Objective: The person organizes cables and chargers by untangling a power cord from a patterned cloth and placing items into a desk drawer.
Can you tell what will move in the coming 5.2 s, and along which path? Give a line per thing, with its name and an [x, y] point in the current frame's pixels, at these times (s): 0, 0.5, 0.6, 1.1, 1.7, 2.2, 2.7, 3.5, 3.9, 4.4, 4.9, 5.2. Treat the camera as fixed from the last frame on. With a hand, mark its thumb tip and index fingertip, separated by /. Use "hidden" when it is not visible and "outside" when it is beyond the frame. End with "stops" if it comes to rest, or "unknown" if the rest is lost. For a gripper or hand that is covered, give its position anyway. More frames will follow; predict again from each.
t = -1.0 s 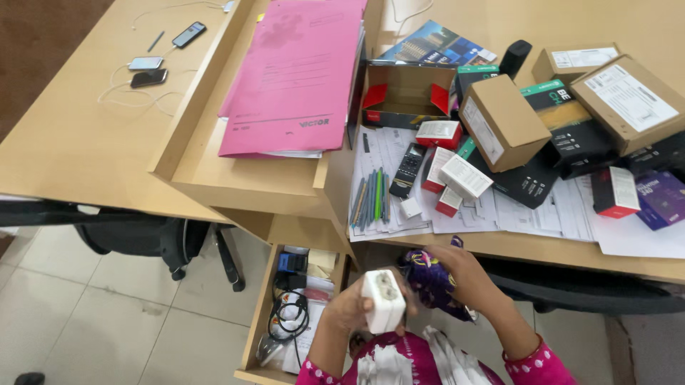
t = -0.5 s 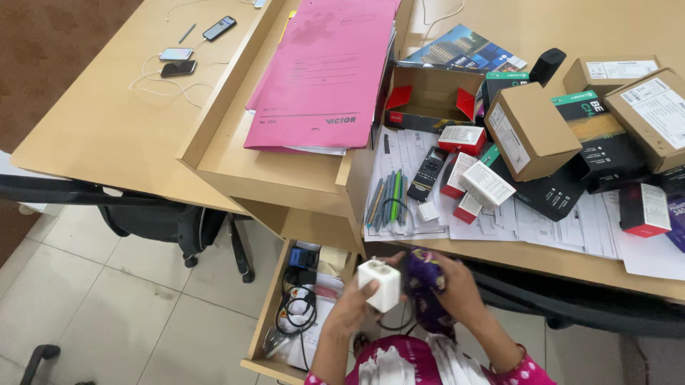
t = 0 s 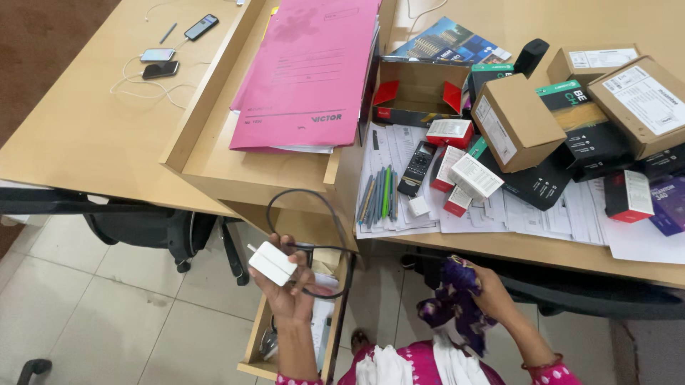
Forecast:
white charger with black cable: [273, 264] [394, 283] [392, 282] [332, 263] [308, 258] [368, 271] [382, 260] [371, 241] [392, 269] [335, 254] [410, 307] [364, 271]
purple floral cloth: [456, 303] [435, 307] [436, 309] [468, 295] [462, 304] [462, 219] [458, 194] stops
left hand: [254, 269]/[287, 242] [392, 282]/[407, 252] [386, 280]/[404, 254] [320, 262]/[338, 243] [309, 261]/[308, 230] [363, 269]/[371, 248] [374, 255]/[391, 240] [368, 242]/[363, 226] [390, 277]/[380, 249] [334, 273]/[324, 241] [403, 322]/[408, 291] [365, 290]/[353, 258]
right hand: [467, 285]/[458, 258] [418, 291]/[415, 269] [416, 296]/[413, 267] [470, 274]/[458, 255] [471, 288]/[460, 266] [477, 196]/[495, 185] [425, 264]/[421, 249] [398, 305]/[393, 294] [428, 298]/[431, 285] [395, 295]/[392, 308] [455, 245]/[460, 235] [399, 292]/[391, 296]

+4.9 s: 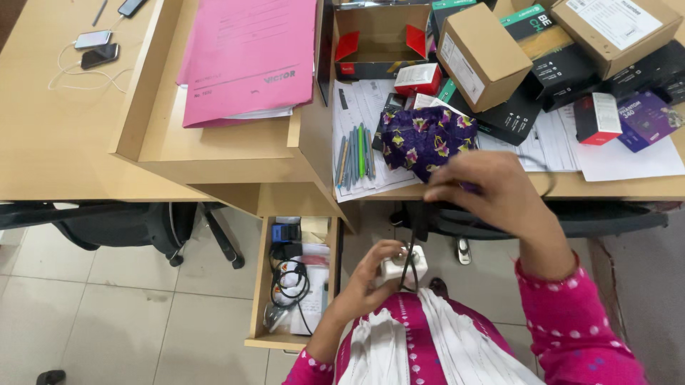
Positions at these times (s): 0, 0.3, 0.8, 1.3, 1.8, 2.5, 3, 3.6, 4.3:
white charger with black cable: [401, 266] [352, 239] [406, 273] [321, 230] [415, 263] [375, 271] [320, 288] [307, 287] [316, 318]
left hand: [397, 282]/[397, 251] [355, 258]/[337, 228] [399, 291]/[401, 263] [326, 244]/[307, 222] [408, 274]/[402, 239] [380, 284]/[357, 269] [330, 305]/[302, 277] [291, 289]/[292, 270] [315, 293]/[325, 283]
right hand: [437, 197]/[441, 186] [389, 254]/[382, 260] [441, 221]/[443, 212] [404, 267]/[400, 255] [424, 218]/[418, 216] [394, 282]/[377, 255] [337, 295]/[329, 271] [325, 287]/[325, 280] [291, 295]/[282, 274]

